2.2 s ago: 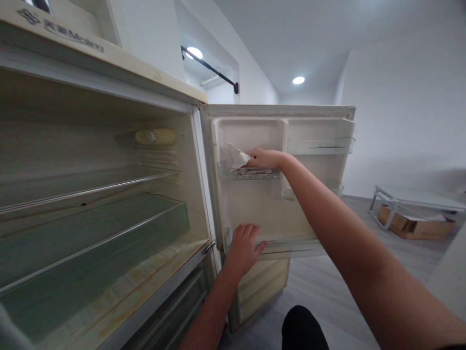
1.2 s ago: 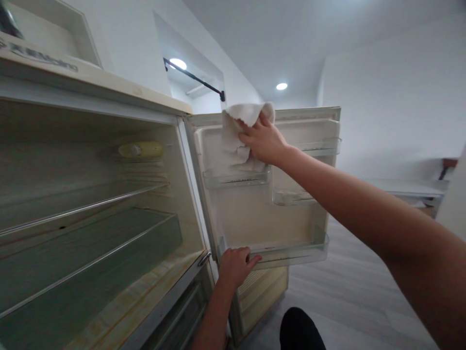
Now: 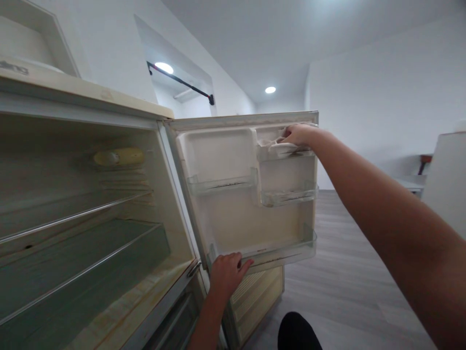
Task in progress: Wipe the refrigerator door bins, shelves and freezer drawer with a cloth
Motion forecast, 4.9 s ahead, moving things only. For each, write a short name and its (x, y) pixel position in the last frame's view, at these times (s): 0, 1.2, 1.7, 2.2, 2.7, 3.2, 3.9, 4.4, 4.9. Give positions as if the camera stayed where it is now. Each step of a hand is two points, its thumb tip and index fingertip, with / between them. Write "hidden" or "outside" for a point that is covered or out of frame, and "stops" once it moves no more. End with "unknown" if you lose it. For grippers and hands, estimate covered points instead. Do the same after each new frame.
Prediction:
white cleaning cloth: (285, 145) hidden (270, 146) (271, 148) (272, 150) (323, 104) (270, 193) (271, 190) (273, 188)
left hand: (251, 259)/(240, 268) (251, 260)/(240, 269) (252, 258)/(240, 267) (252, 255)/(242, 265) (250, 262)/(238, 270) (246, 271)/(232, 279) stops

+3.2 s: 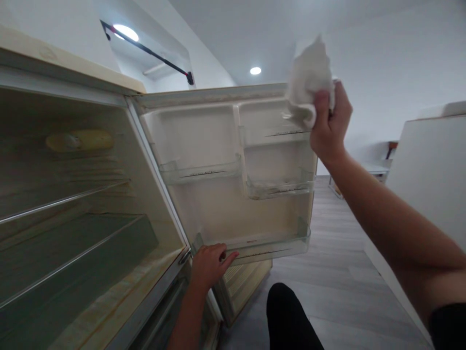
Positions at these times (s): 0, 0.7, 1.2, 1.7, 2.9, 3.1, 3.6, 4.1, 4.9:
white cleaning cloth: (309, 83) (258, 177) (259, 174) (261, 173) (262, 178) (262, 180) (262, 185) (259, 183) (276, 170)
right hand: (310, 103)/(296, 106) (264, 170)/(265, 151) (260, 168)/(274, 146) (257, 176)/(254, 163) (261, 172)/(255, 170) (258, 178)/(253, 176) (257, 182)/(253, 180) (257, 181)/(256, 180) (280, 174)/(279, 171)

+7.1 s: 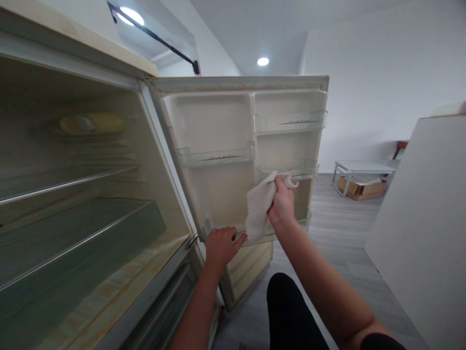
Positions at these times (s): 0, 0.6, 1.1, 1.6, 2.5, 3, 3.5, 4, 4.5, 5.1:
white cleaning cloth: (262, 203) (306, 202) (286, 177) (229, 213) (222, 194) (221, 206) (276, 208) (262, 210) (220, 217) (279, 216)
left hand: (243, 236)/(234, 242) (246, 235)/(234, 242) (246, 235)/(234, 242) (242, 235)/(236, 229) (245, 239)/(232, 245) (244, 239)/(231, 246) (243, 239)/(231, 245) (245, 237)/(233, 243) (245, 237)/(233, 241) (244, 240)/(231, 246)
right hand: (276, 175)/(276, 176) (329, 181)/(328, 178) (262, 188)/(251, 171) (222, 221)/(209, 207) (221, 183)/(213, 172) (220, 217)/(204, 197) (277, 207)/(262, 195) (267, 206)/(250, 204) (223, 227)/(214, 226) (276, 224)/(277, 224)

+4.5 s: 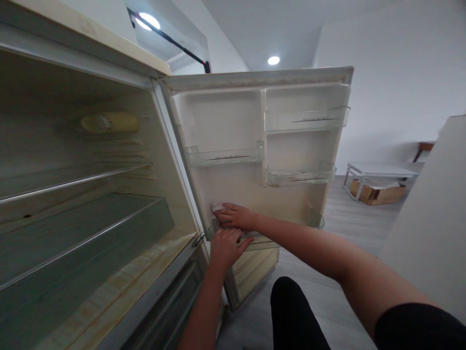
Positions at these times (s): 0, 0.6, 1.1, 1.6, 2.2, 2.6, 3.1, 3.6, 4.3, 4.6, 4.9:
white cleaning cloth: (227, 217) (287, 219) (281, 212) (229, 208) (227, 195) (239, 213) (289, 207) (252, 211) (240, 218) (272, 216) (295, 211)
right hand: (230, 227)/(221, 225) (285, 227)/(285, 226) (279, 211)/(273, 210) (231, 211)/(215, 198) (227, 202)/(219, 179) (245, 220)/(226, 207) (293, 208)/(278, 193) (261, 215)/(242, 212) (250, 227)/(236, 227) (283, 222)/(271, 227) (290, 212)/(284, 216)

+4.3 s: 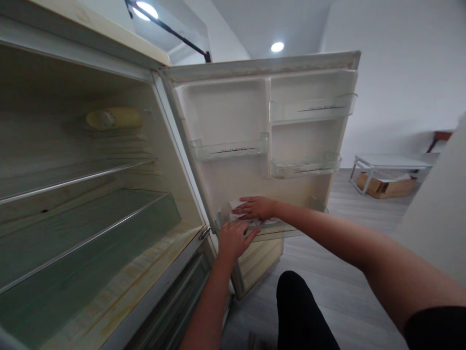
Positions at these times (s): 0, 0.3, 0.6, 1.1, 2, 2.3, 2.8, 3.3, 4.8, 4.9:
white cleaning cloth: (244, 212) (277, 210) (299, 205) (231, 216) (279, 221) (297, 219) (250, 219) (212, 236) (350, 215) (328, 221)
left hand: (258, 230)/(246, 235) (256, 231)/(245, 237) (258, 231)/(245, 236) (254, 234)/(243, 232) (234, 242)/(225, 230) (234, 242)/(225, 230) (234, 243)/(225, 230) (213, 258)/(198, 250) (247, 229)/(243, 231) (247, 230)/(242, 231)
right hand: (254, 220)/(240, 221) (287, 216)/(275, 221) (295, 206)/(289, 210) (234, 220)/(228, 216) (287, 224)/(281, 224) (305, 219)/(299, 220) (251, 221)/(252, 226) (217, 247)/(219, 238) (348, 217)/(343, 210) (339, 217)/(313, 210)

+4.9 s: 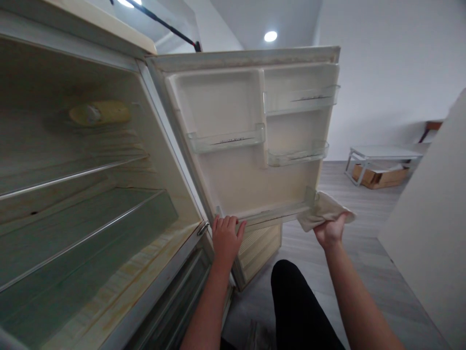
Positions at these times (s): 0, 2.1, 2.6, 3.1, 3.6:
white cleaning cloth: (324, 211) hidden hidden (237, 290) (227, 292)
white refrigerator door with clear bins: (253, 142) hidden hidden (8, 233) hidden
left hand: (245, 223)/(240, 225) (224, 237)/(222, 237) (206, 314)/(186, 284) unknown

